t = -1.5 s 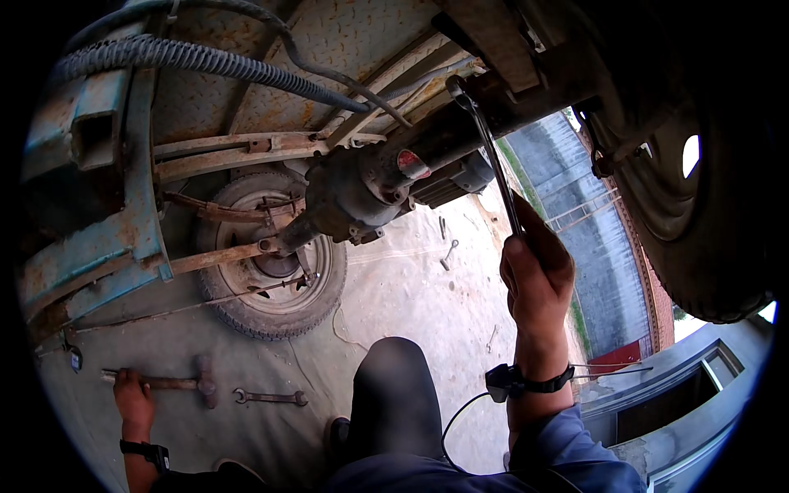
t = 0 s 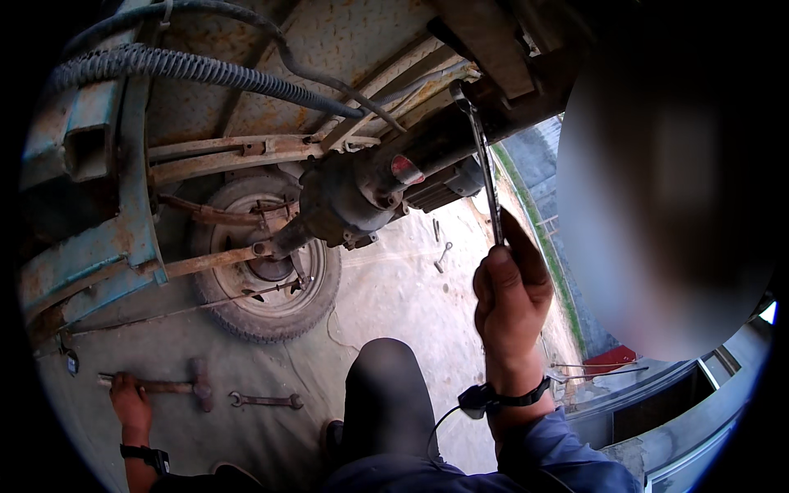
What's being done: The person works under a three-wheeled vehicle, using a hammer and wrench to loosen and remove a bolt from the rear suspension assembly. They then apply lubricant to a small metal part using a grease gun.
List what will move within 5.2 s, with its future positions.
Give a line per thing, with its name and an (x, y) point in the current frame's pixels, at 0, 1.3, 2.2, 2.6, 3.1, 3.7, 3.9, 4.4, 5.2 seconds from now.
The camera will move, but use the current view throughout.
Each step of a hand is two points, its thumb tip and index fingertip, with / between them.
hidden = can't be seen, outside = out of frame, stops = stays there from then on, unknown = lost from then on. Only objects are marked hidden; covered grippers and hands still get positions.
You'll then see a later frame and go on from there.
wooden-handled hammer: (175, 387) (162, 370) (454, 213) (530, 257) (525, 236) (518, 230) (502, 219) (494, 231) (392, 231)
shiny chrome wrench: (487, 173) (469, 171) (455, 199) (451, 174) (460, 182) (451, 180) (452, 187) (460, 178) (495, 157)
left hand: (139, 393)/(133, 383) (137, 420)/(121, 413) (379, 378)/(327, 334) (463, 376)/(418, 345) (496, 373)/(465, 351) (472, 363)/(448, 328) (474, 357)/(447, 322) (472, 367)/(441, 337) (413, 311)/(367, 280)
right hand: (495, 259)/(498, 218) (457, 247)/(464, 199) (447, 244)/(445, 203) (440, 248)/(441, 216) (455, 246)/(447, 228) (436, 251)/(433, 229) (435, 251)/(439, 219) (448, 246)/(452, 214) (518, 225)/(504, 187)

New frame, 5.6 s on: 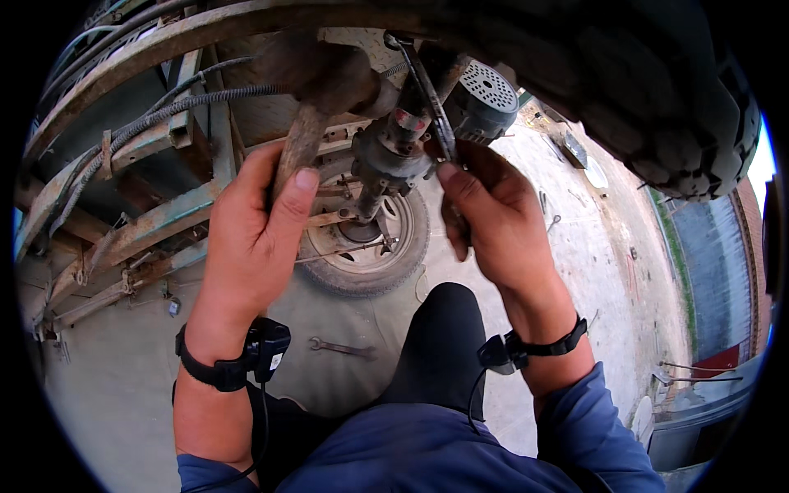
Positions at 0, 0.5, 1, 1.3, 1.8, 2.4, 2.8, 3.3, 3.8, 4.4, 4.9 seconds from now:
wooden-handled hammer: (308, 123) (345, 103) (320, 96) (301, 128) (274, 134) (309, 213) (300, 216) (291, 211) (289, 213) (297, 216) (303, 219)
shiny chrome wrench: (433, 105) (367, 142) (367, 137) (364, 149) (406, 137) (419, 122) (412, 95) (347, 59) (341, 55) (400, 54) (410, 55)
left hand: (308, 172)/(305, 153) (331, 144)/(313, 100) (308, 137)/(294, 90) (307, 180)/(285, 145) (286, 187)/(270, 168) (317, 247)/(305, 228) (307, 247)/(302, 233) (304, 246)/(296, 233) (299, 246)/(292, 236) (304, 251)/(298, 240) (311, 253)/(303, 243)
right hand: (446, 163)/(429, 150) (350, 175)/(343, 185) (350, 176)/(350, 192) (346, 179)/(348, 196) (401, 175)/(380, 176) (418, 176)/(398, 181) (453, 164)/(427, 169) (503, 155)/(489, 132) (526, 142)/(499, 133) (524, 114)/(506, 103) (521, 114)/(509, 103)

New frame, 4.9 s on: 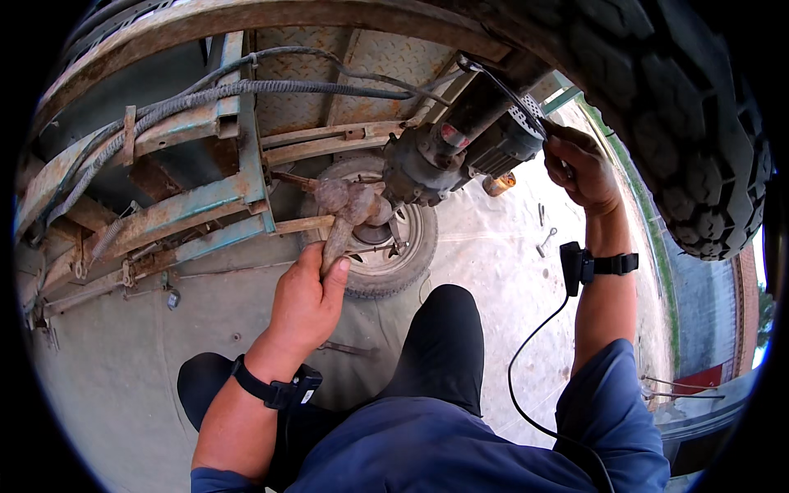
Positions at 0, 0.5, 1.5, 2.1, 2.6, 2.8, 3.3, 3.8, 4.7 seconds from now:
wooden-handled hammer: (343, 227) (340, 225) (331, 271) (314, 332) (294, 293) stops
shiny chrome wrench: (515, 99) (501, 115) (403, 287) (444, 291) (386, 296) stops
left hand: (345, 260)/(333, 249) (341, 260)/(331, 248) (333, 291)/(324, 287) (324, 324)/(312, 312) (421, 172)/(439, 175) (456, 62)/(472, 67) (489, 67)/(502, 97) (500, 73)/(514, 91) (485, 66)/(507, 88)
right hand: (552, 141)/(539, 128) (529, 182)/(519, 166) (410, 287)/(407, 285) (459, 296)/(455, 292) (755, 258)/(752, 217) unknown

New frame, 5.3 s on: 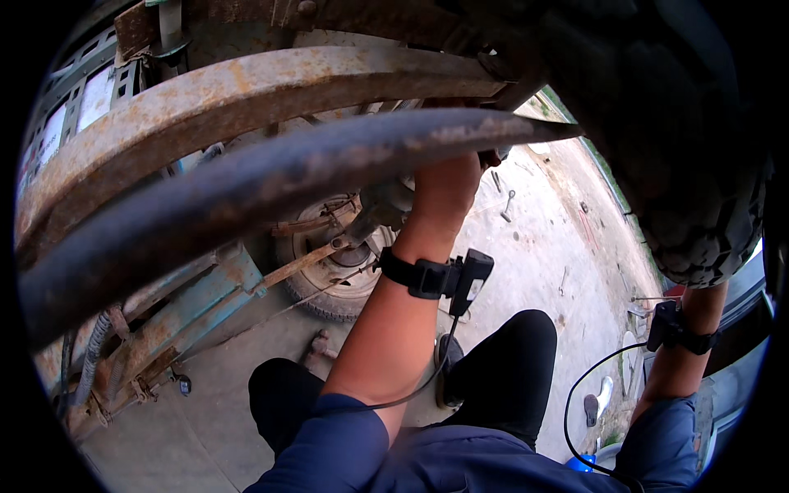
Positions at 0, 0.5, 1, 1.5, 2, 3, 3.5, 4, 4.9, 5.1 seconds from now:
wooden-handled hammer: (320, 350) (320, 350) (320, 350) (320, 350) (320, 350) (320, 350) (320, 350) (320, 350) (320, 350) (350, 360)
left hand: (466, 107)/(486, 117) (464, 106)/(489, 128) (452, 90)/(474, 121) (410, 133)/(442, 157) (358, 205)/(386, 221) (365, 234)/(372, 241) (351, 238)/(355, 250) (330, 252)/(334, 263) (367, 362)/(352, 353) (359, 370)/(351, 369)
right hand: (710, 241)/(700, 241) (707, 238)/(697, 236) (708, 223)/(698, 221) (632, 221)/(619, 207) (463, 111)/(433, 89) (435, 90)/(423, 91) (512, 126)/(518, 114) (473, 87)/(459, 75) (499, 89)/(453, 46) (513, 115)/(465, 93)

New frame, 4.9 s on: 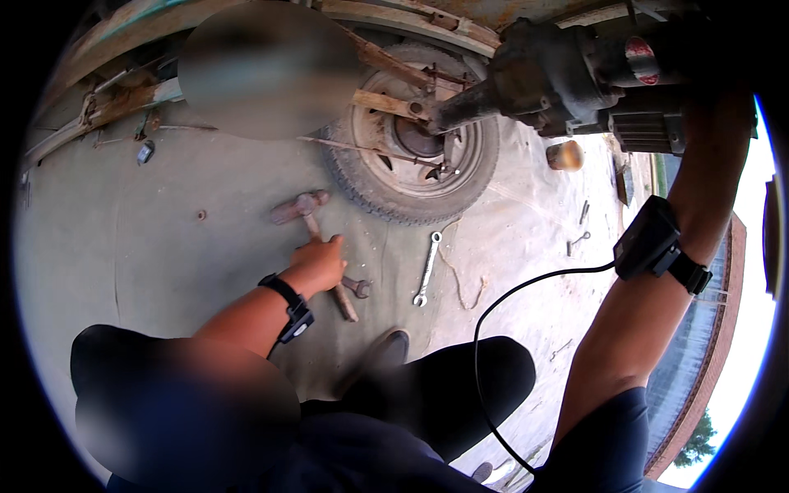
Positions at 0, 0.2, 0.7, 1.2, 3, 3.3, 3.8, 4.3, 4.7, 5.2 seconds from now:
wooden-handled hammer: (316, 237) (313, 237) (303, 232) (585, 113) (468, 251) (410, 289) (398, 377) stops
left hand: (341, 264)/(335, 243) (328, 267)/(321, 259) (317, 220)/(303, 210) (532, 176)/(528, 176) (410, 235)/(387, 229) (371, 269)/(355, 260) (351, 252)/(346, 235) unknown

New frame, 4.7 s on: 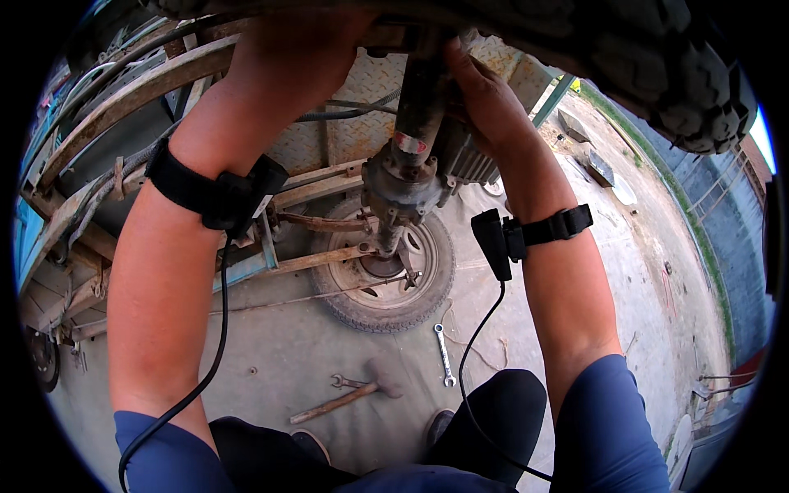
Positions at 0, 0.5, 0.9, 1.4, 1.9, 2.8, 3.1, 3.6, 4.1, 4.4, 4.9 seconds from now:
left hand: (326, 57)/(332, 34) (340, 51)/(350, 28) (336, 71)/(363, 73) (373, 51)/(390, 55) (369, 49)/(394, 49) (374, 46)/(393, 54) (377, 49)/(387, 64) (370, 51)/(385, 53) (375, 100)/(398, 122) (366, 365)/(357, 359) (297, 408)/(301, 404)

